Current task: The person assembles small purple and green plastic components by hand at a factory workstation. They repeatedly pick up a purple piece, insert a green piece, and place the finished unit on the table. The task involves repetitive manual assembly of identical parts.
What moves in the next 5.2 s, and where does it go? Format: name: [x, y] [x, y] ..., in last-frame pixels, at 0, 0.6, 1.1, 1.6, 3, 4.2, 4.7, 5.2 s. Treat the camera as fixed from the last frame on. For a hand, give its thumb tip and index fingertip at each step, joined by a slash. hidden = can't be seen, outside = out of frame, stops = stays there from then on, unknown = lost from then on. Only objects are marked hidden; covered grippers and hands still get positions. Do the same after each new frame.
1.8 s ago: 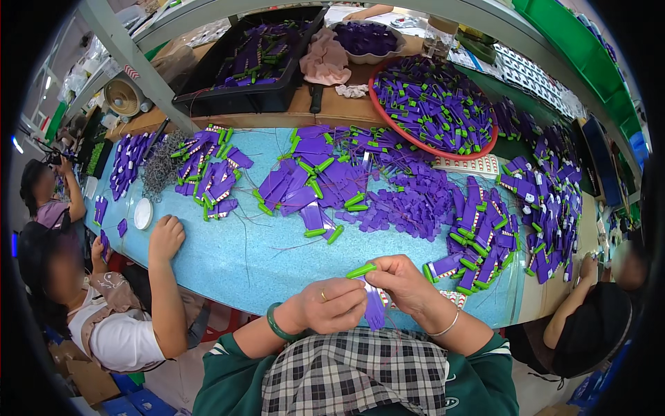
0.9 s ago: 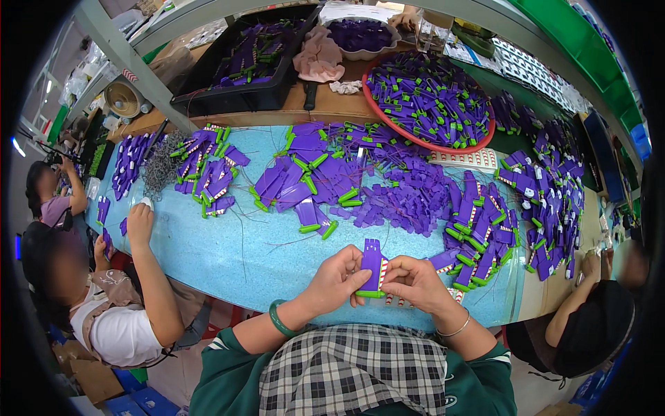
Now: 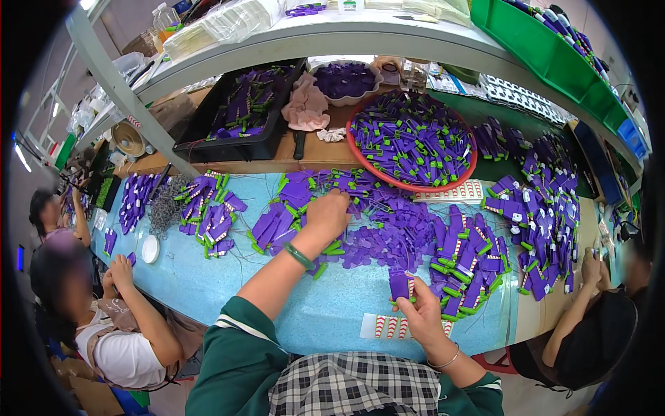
purple toy wing with green tip: [400, 286] [403, 284] [374, 298] [377, 323] [296, 286] [361, 314] hidden hidden
narrow purple piece with green end: hidden [349, 234] [351, 288] [367, 316] [310, 292] hidden hidden hidden
strip of striped stickers: [403, 328] [403, 328] [403, 328] [403, 328] [403, 328] [403, 328] [403, 328] [385, 322]
left hand: [348, 216]/[342, 207] [353, 245]/[344, 233] [357, 299]/[352, 287] [358, 321]/[361, 314] [297, 272]/[303, 274] [374, 317]/[374, 316] [282, 241]/[284, 235] [308, 292]/[323, 271]
right hand: [397, 300]/[397, 276] [405, 299]/[406, 270] [380, 306]/[378, 288] [384, 332]/[369, 313] [415, 262]/[417, 255] [367, 307]/[373, 304] [437, 279]/[440, 266] [369, 316]/[366, 312]

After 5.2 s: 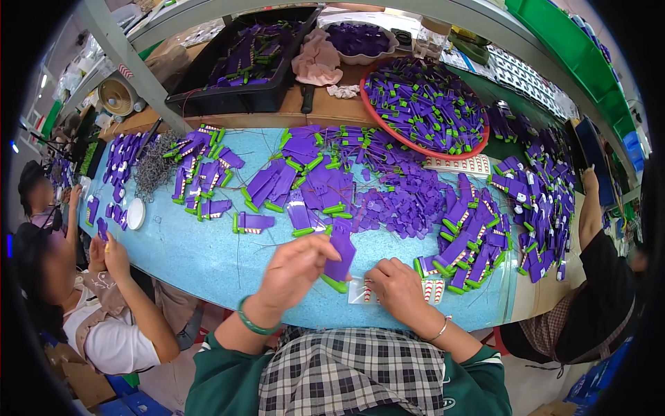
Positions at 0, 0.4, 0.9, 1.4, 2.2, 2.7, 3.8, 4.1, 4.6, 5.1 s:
purple toy wing with green tip: [339, 259] [345, 265] [349, 260] [358, 254] [361, 263] [368, 276] [375, 296] [379, 280] [410, 243] [382, 266]
red and white striped sticker: hidden [369, 280] [370, 263] [372, 261] [376, 270] [362, 276] [384, 274] [391, 274] [422, 246] [395, 262]
left hand: [321, 257]/[338, 233] [355, 273]/[355, 264] [362, 272]/[364, 268] [360, 267]/[369, 245] [372, 278]/[376, 266] [366, 266]/[376, 286] [360, 290]/[362, 296] [367, 274]/[370, 276] [365, 170]/[367, 166] [366, 276]/[371, 264]
right hand: [374, 284]/[371, 280] [374, 280]/[375, 275] [372, 272]/[375, 262] [369, 271]/[374, 268] [374, 272]/[384, 276] [353, 290]/[360, 258] [368, 278]/[365, 295] [398, 287]/[396, 287] [410, 255]/[407, 244] [386, 280]/[380, 265]

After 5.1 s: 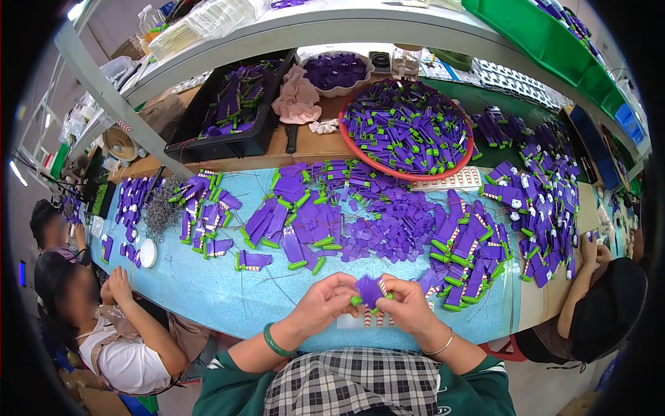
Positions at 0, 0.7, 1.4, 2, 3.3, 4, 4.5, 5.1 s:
purple toy wing with green tip: [371, 291] [371, 309] [336, 304] [335, 278] [468, 257] hidden hidden hidden
purple toy wing with green tip: [292, 250] [292, 250] [292, 250] [292, 250] hidden [337, 288] [336, 289] [345, 282]
red and white striped sticker: [383, 286] [375, 305] hidden hidden [478, 264] hidden hidden hidden
red and white striped sticker: hidden hidden hidden hidden hidden [367, 317] [358, 290] [362, 287]
left hand: [356, 301]/[360, 290] [352, 306]/[356, 296] [341, 312]/[338, 312] [339, 279]/[346, 276] [309, 244]/[291, 238] [343, 297]/[347, 286] [355, 299]/[354, 300] [349, 294]/[358, 274]
right hand: [376, 304]/[368, 291] [379, 310]/[369, 295] [383, 285]/[387, 279] [382, 275]/[373, 269] [476, 234]/[477, 232] [371, 307]/[368, 303] [364, 293]/[368, 286] [360, 296]/[365, 293]

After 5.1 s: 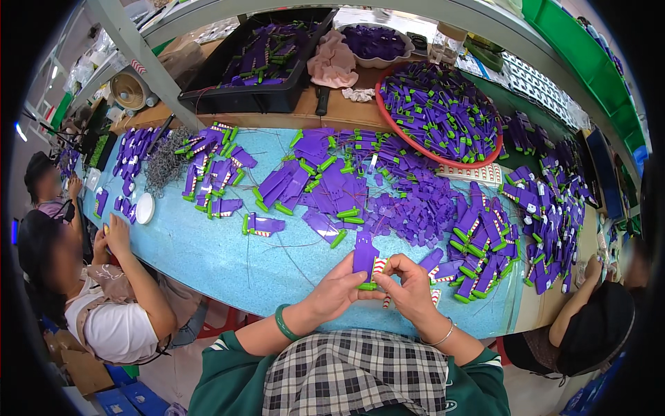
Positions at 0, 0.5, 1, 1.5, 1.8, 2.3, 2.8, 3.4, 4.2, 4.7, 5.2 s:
purple toy wing with green tip: [365, 259] [364, 265] [369, 272] [370, 279] [382, 289] [374, 290] [384, 298] [387, 282] [422, 248] [397, 274] [375, 295]
narrow purple piece with green end: hidden hidden hidden hidden hidden hidden hidden hidden [373, 196] [373, 265] [381, 299]
red and white striped sticker: [379, 266] [379, 270] [382, 279] [379, 284] [368, 296] [381, 277] [387, 279] [393, 280] [426, 249] [398, 271] [378, 294]
left hand: [367, 273]/[377, 252] [375, 283]/[380, 263] [378, 289]/[383, 280] [370, 278]/[383, 288] [382, 281]/[387, 305] [366, 284]/[366, 289] [366, 300]/[372, 303] [371, 280]/[377, 280] [366, 205]/[371, 201] [369, 272]/[377, 262] [372, 305]/[376, 295]
right hand: [376, 276]/[381, 273] [376, 279]/[382, 278] [380, 282]/[391, 286] [371, 289]/[386, 269] [371, 291]/[370, 280] [386, 272]/[379, 271] [378, 274]/[380, 281] [400, 295]/[401, 296] [412, 264]/[423, 234] [403, 286]/[395, 264] [391, 304]/[386, 281]

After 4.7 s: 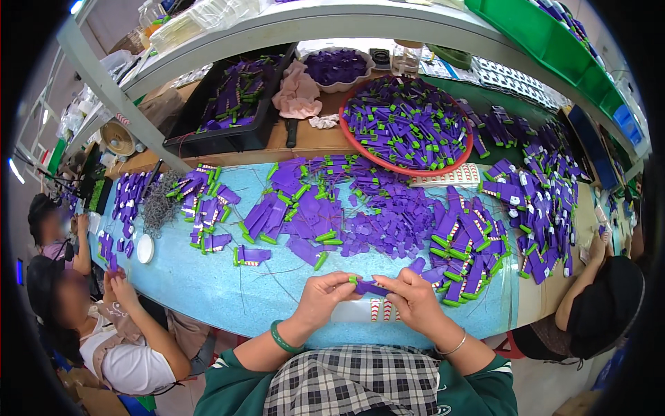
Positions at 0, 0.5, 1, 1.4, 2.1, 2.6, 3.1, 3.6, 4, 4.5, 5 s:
purple toy wing with green tip: [375, 288] [351, 309] [289, 263] [343, 275] [367, 300] hidden hidden hidden hidden hidden hidden
purple toy wing with green tip: [306, 251] [306, 251] [306, 251] [306, 251] [306, 251] [312, 255] [248, 249] [340, 289] [336, 283] [347, 277] [348, 280]
narrow purple piece with green end: [356, 282] [364, 313] hidden hidden hidden hidden hidden hidden hidden hidden hidden
red and white striped sticker: [381, 285] [360, 309] hidden hidden hidden hidden hidden hidden hidden hidden hidden
red and white striped sticker: hidden hidden hidden hidden hidden hidden [367, 311] [358, 301] [357, 285] [364, 281] [364, 283]
strip of striped stickers: [379, 310] [379, 310] [379, 310] [379, 310] [379, 310] [379, 310] [364, 310] stops
left hand: [353, 289]/[361, 279] [357, 320]/[359, 310] [297, 259]/[299, 251] [345, 275]/[351, 275] [376, 305]/[377, 304] [294, 258]/[303, 245] [243, 254]/[239, 233] [347, 294]/[351, 288] [353, 291]/[355, 291] [349, 288]/[358, 271] [357, 296]/[362, 275]
right hand: [388, 298]/[375, 279] [374, 317]/[366, 295] [405, 255]/[412, 251] [390, 276]/[387, 271] [373, 297]/[378, 293] [465, 238]/[466, 227] [374, 305]/[371, 300] [365, 304]/[365, 300] [364, 291]/[368, 283] [362, 291]/[367, 289] [362, 294]/[367, 291]

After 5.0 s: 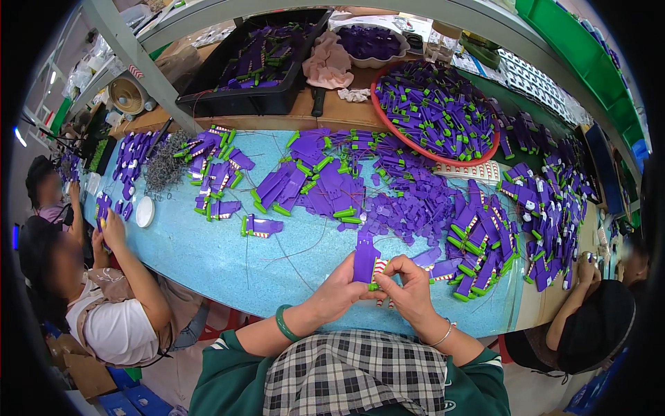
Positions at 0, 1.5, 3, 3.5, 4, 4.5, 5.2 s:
purple toy wing with green tip: [365, 262] [376, 294] [425, 246] [397, 290] [374, 287] [308, 232] [385, 276]
narrow purple piece with green end: hidden hidden [396, 196] [388, 282] hidden hidden hidden
red and white striped sticker: [379, 267] hidden [433, 245] [401, 285] [366, 265] [320, 236] hidden
left hand: [371, 280]/[379, 259] [365, 291]/[366, 297] [390, 213]/[392, 199] [376, 289]/[380, 277] [376, 298]/[380, 290] [312, 229]/[318, 220] [387, 283]/[384, 279]
right hand: [376, 278]/[382, 275] [379, 270]/[382, 281] [422, 262]/[431, 234] [408, 295]/[394, 275] [387, 297]/[385, 284] [433, 230]/[433, 228] [387, 276]/[395, 271]

